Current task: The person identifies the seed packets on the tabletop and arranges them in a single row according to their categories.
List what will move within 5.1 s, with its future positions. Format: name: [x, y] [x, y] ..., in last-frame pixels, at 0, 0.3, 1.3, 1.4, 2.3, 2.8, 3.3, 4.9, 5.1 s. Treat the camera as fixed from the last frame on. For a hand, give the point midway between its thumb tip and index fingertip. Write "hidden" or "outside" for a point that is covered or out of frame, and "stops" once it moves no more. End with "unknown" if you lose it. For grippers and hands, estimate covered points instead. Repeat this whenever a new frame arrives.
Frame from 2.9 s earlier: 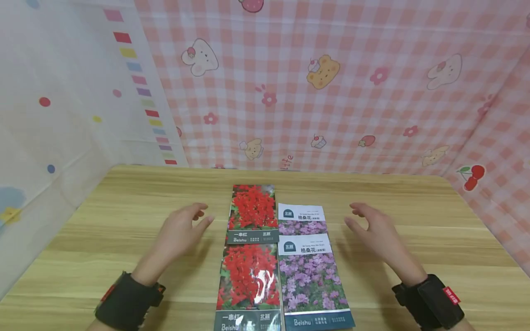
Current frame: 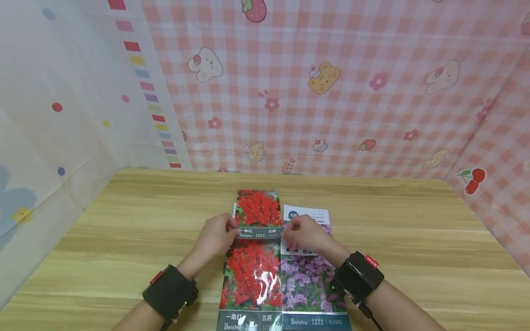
red flower seed packet: [258, 213] [261, 214] [263, 202] [262, 203] [215, 205] [166, 218] [153, 226] [150, 231] [150, 231]
left hand: [239, 228] [240, 225] [236, 221] [234, 222] [186, 225] [146, 236] [131, 241] [115, 245] unknown
right hand: [282, 234] [283, 230] [285, 244] [284, 245] [280, 249] [275, 256] [258, 268] [242, 293] [242, 294]

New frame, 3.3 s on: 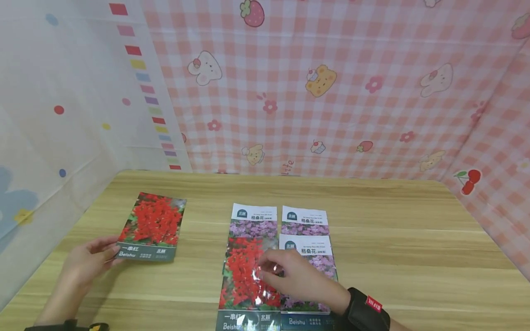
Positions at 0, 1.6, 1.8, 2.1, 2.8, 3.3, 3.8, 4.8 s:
left hand: [131, 242] [115, 246] unknown
right hand: [256, 268] [240, 292] [240, 293] [242, 293] [249, 289] [264, 280] [272, 282] [274, 303]

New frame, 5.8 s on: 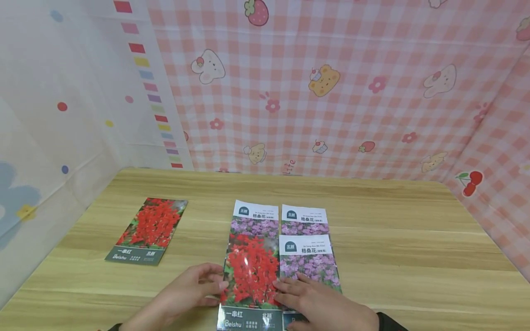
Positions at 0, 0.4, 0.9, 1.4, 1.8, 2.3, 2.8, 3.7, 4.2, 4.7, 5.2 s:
red flower seed packet: [252, 281] [252, 278] [253, 278] [251, 276] [248, 271] [252, 266] [257, 264] [261, 258] [255, 252] [246, 248] [227, 237]
left hand: [227, 273] [230, 274] [231, 274] [227, 272] [223, 267] [225, 263] [230, 262] [233, 260] [226, 257] [215, 255] [199, 247]
right hand: [276, 305] [277, 305] [277, 305] [276, 301] [277, 286] [283, 266] [286, 265] [288, 262] [282, 256] [277, 247] [256, 251]

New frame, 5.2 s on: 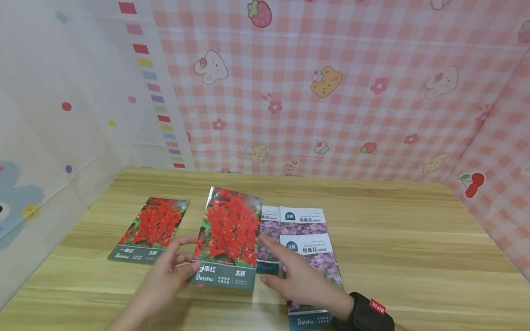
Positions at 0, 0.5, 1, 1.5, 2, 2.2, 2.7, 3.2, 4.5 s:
red flower seed packet: [229, 236] [216, 232] [199, 229] [197, 232] [199, 230] stops
left hand: [201, 247] [192, 242] [177, 238] [172, 238] [176, 238] [177, 239] [183, 241] [207, 264] [206, 271]
right hand: [259, 251] [240, 272] [235, 283] [231, 291] [227, 304] [227, 309] [225, 319] [223, 314] [234, 286]

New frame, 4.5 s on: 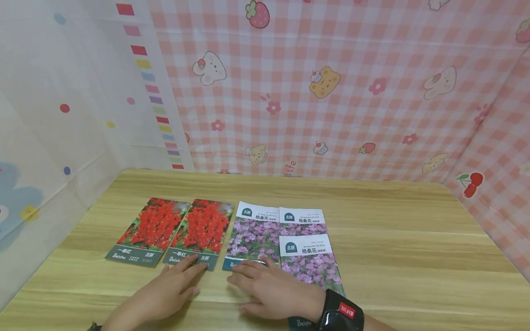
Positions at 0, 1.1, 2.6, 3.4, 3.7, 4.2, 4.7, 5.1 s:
left hand: [205, 273] [215, 264] [237, 289] stops
right hand: [233, 287] [259, 273] [266, 282] [263, 282] [264, 281] [267, 279] stops

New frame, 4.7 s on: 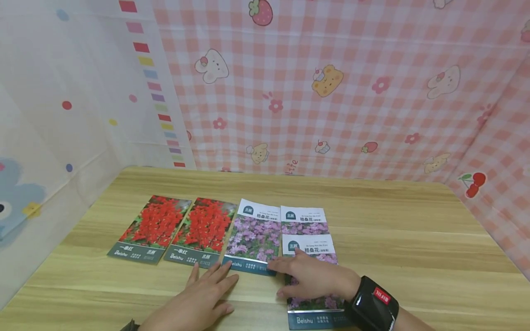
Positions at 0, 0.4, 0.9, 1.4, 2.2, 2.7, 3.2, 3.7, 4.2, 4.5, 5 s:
left hand: [237, 289] [238, 289] [238, 289] [238, 290] [243, 288] [258, 289] [276, 294] [287, 300] [292, 307] [292, 312] [292, 315]
right hand: [271, 275] [271, 276] [272, 275] [271, 275] [278, 267] [294, 256] [311, 259] [325, 257] [334, 265] [335, 278] [324, 274]

